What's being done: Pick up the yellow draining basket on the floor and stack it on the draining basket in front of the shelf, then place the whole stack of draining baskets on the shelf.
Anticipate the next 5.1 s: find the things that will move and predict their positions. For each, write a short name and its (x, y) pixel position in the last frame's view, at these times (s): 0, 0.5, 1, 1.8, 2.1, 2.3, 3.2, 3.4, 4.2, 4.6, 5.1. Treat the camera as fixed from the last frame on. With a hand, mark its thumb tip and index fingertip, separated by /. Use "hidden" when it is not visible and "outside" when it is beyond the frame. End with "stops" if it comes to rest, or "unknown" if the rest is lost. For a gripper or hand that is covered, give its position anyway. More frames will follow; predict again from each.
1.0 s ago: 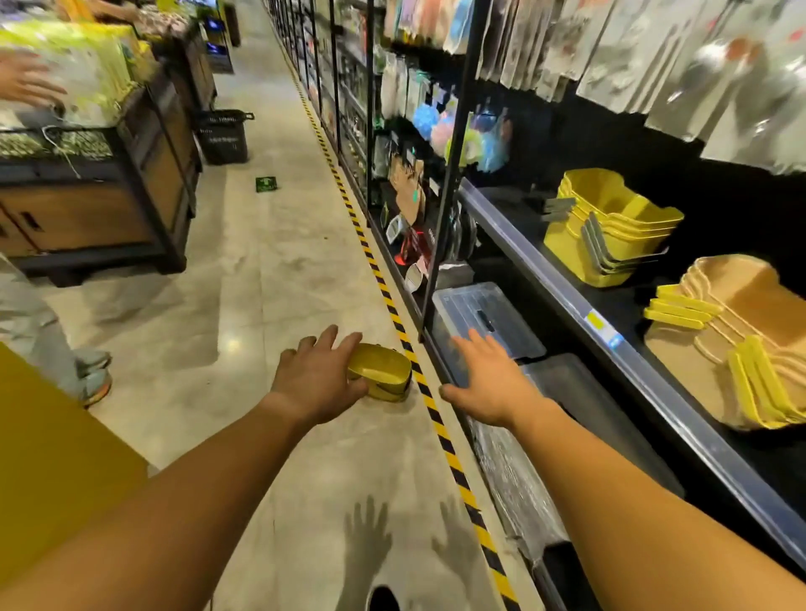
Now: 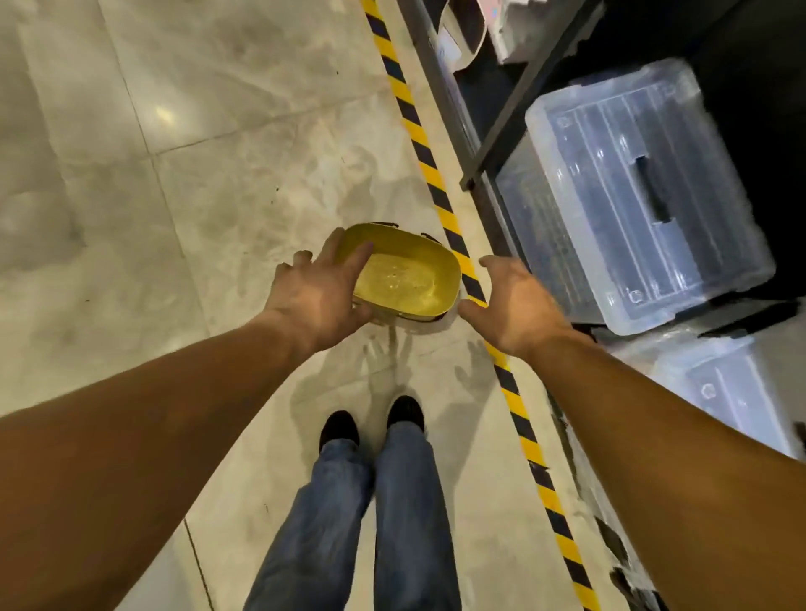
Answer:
yellow draining basket: (398, 273) (398, 273) (399, 273) (497, 206) outside hidden hidden hidden outside outside outside
left hand: (371, 301)/(366, 238) (371, 284)/(366, 247) (374, 295)/(369, 258) (455, 320)/(424, 106) unknown
right hand: (457, 301)/(480, 263) (425, 299)/(433, 268) (417, 312)/(429, 273) (632, 362)/(692, 163) unknown

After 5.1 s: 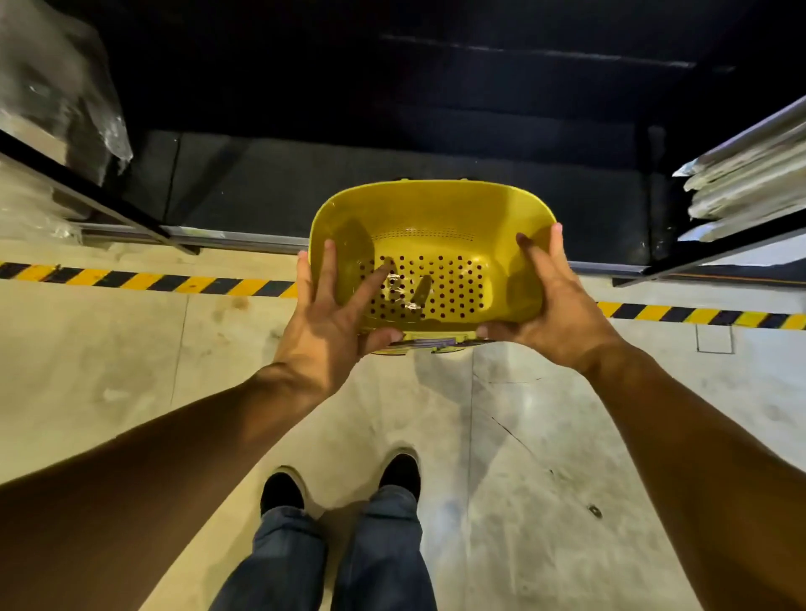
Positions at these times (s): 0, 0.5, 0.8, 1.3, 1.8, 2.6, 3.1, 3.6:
yellow draining basket: (432, 258) (438, 253) (431, 234) (431, 234) (431, 234) (452, 201) (469, 48) outside
stack of yellow and purple draining baskets: (428, 345) (428, 345) (428, 345) (428, 345) (428, 345) (419, 311) (410, 257) (381, 161)
left hand: (398, 331)/(383, 259) (386, 346)/(378, 275) (358, 378)/(350, 329) (377, 371)/(369, 343) (369, 364)/(372, 343) (390, 329)/(381, 306) (380, 274)/(363, 245) (363, 190)/(342, 146)
right hand: (480, 340)/(514, 229) (470, 350)/(509, 285) (464, 407)/(502, 372) (441, 368)/(464, 342) (438, 360)/(463, 339) (437, 334)/(451, 315) (440, 279)/(454, 260) (416, 189)/(424, 161)

